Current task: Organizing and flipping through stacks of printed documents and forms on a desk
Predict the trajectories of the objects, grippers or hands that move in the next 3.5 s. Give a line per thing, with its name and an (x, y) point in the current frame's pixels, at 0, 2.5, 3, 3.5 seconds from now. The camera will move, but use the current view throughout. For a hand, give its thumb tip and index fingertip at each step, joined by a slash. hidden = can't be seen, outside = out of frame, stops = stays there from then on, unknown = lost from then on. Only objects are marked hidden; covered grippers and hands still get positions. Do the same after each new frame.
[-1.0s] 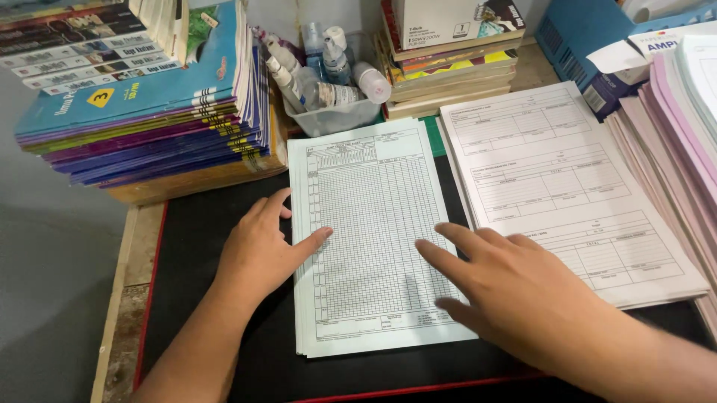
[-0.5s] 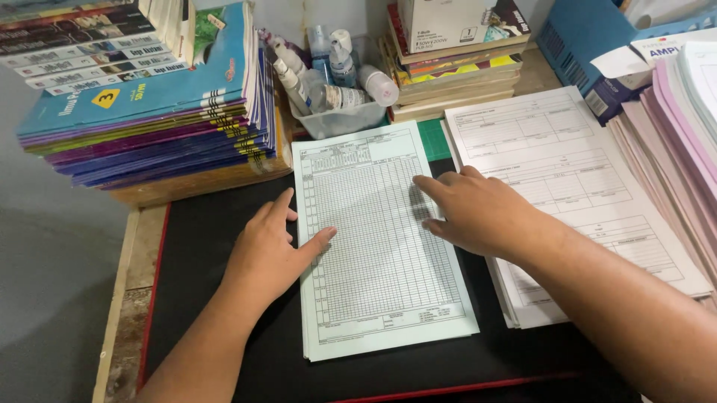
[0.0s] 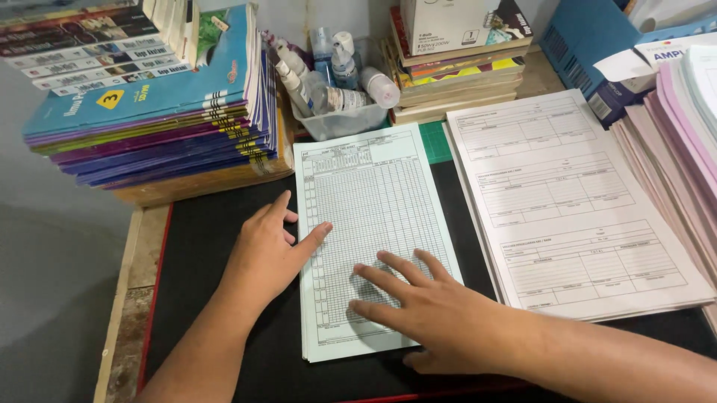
left hand: (329, 228)/(300, 212) (310, 215)/(291, 228) (309, 218)/(290, 225) (310, 224)/(289, 223)

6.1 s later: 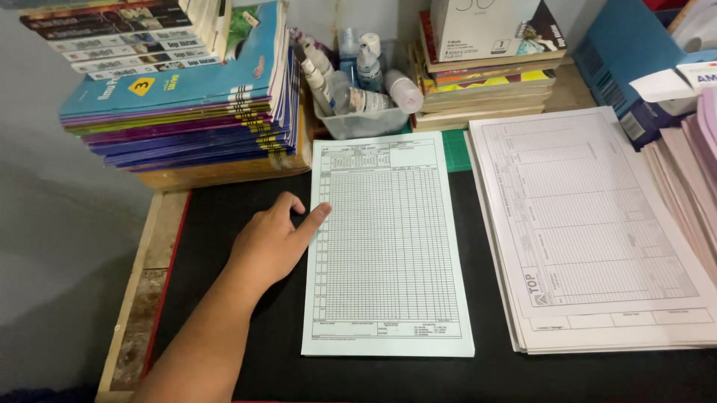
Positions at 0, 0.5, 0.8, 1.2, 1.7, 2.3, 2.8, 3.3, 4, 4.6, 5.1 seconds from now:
pale green grid form: (705, 195) (620, 202) (439, 260) (381, 242) (381, 246) (378, 248) (379, 243) (392, 245) (383, 244) stops
left hand: (325, 206)/(302, 218) (345, 230)/(337, 223) (362, 271)/(375, 218) (322, 223)/(318, 190) (316, 221)/(302, 192) (320, 219)/(302, 196) stops

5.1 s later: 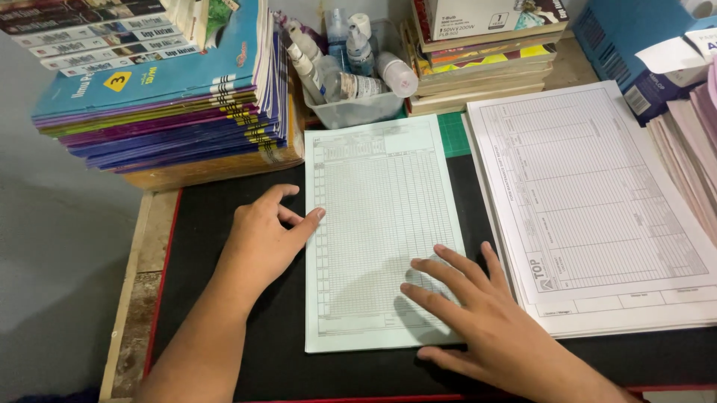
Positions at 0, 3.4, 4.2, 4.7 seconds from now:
white grid form: hidden (714, 227) (608, 206) (600, 210)
right hand: (417, 359)/(399, 298) outside (620, 319)/(616, 305) outside

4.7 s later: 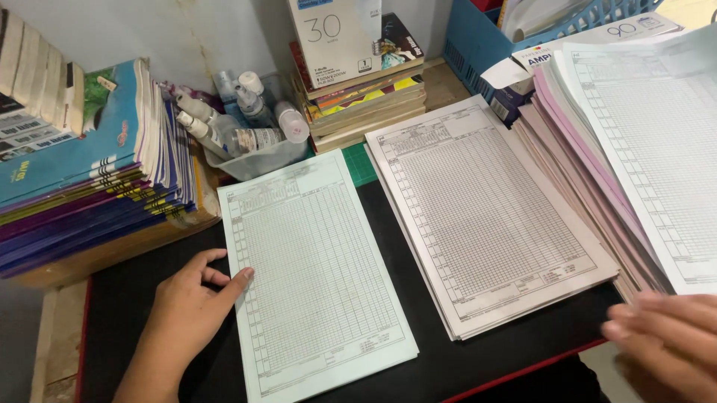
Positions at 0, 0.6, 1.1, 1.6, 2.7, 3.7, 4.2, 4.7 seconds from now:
pale green grid form: (661, 157) (646, 156) (373, 286) (367, 290) (332, 288) (296, 320) (314, 296) (300, 283)
left hand: (246, 275)/(228, 257) (226, 260)/(204, 245) (296, 301)/(292, 255) (301, 311)/(288, 267) (265, 270)/(253, 237) (257, 275)/(244, 247) (253, 270)/(237, 244) (258, 273)/(237, 244)
right hand: (616, 341)/(611, 312) (659, 299)/(636, 267) outside outside/(363, 393) outside/(366, 387) outside/(344, 396) (359, 393)/(350, 383) (353, 397)/(338, 388)

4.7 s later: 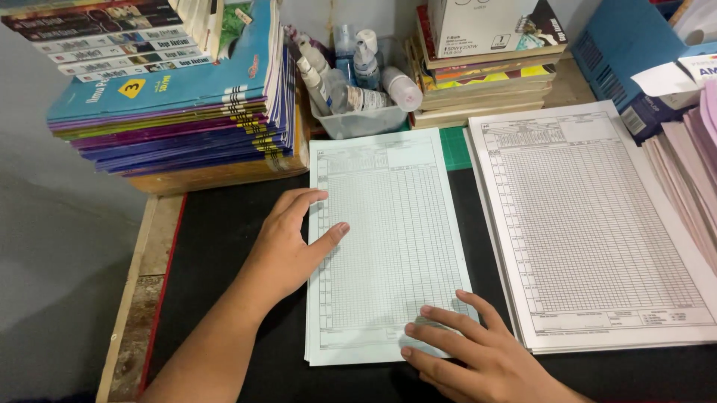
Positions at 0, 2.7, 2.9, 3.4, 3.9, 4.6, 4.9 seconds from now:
white checklist form with oval logo: hidden (592, 205) (578, 202) (608, 237) (592, 230) (628, 183) (715, 194)
left hand: (343, 227)/(327, 194) (343, 238)/(335, 201) (346, 241)/(336, 201) (347, 242)/(336, 202) stops
right hand: (415, 368)/(405, 354) outside/(656, 390) (685, 397)/(626, 350) (647, 366)/(636, 343) (601, 341)/(591, 336) outside outside

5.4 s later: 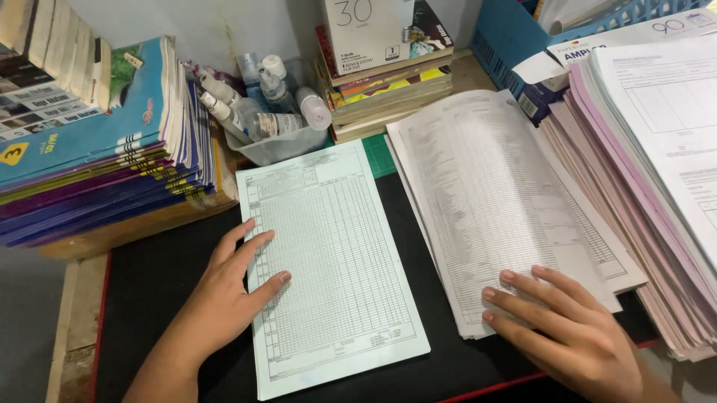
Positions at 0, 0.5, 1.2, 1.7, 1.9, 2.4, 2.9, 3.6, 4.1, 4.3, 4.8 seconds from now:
left hand: (284, 278)/(271, 236) (285, 278)/(272, 236) (284, 280)/(272, 235) (284, 281)/(272, 237) (283, 281)/(272, 237) (282, 282)/(271, 237) (281, 283)/(271, 237) (293, 254)/(285, 233) (502, 147)/(492, 135) (512, 127)/(495, 104) (517, 107)/(479, 97)
right hand: (509, 339)/(488, 318) (540, 326)/(515, 290) (520, 334)/(496, 288) (558, 355)/(534, 300) (562, 321)/(531, 286) (566, 321)/(531, 277) (576, 319)/(528, 263) (584, 337)/(582, 329) (566, 322)/(563, 324) (570, 324)/(557, 313) (570, 326)/(556, 315)

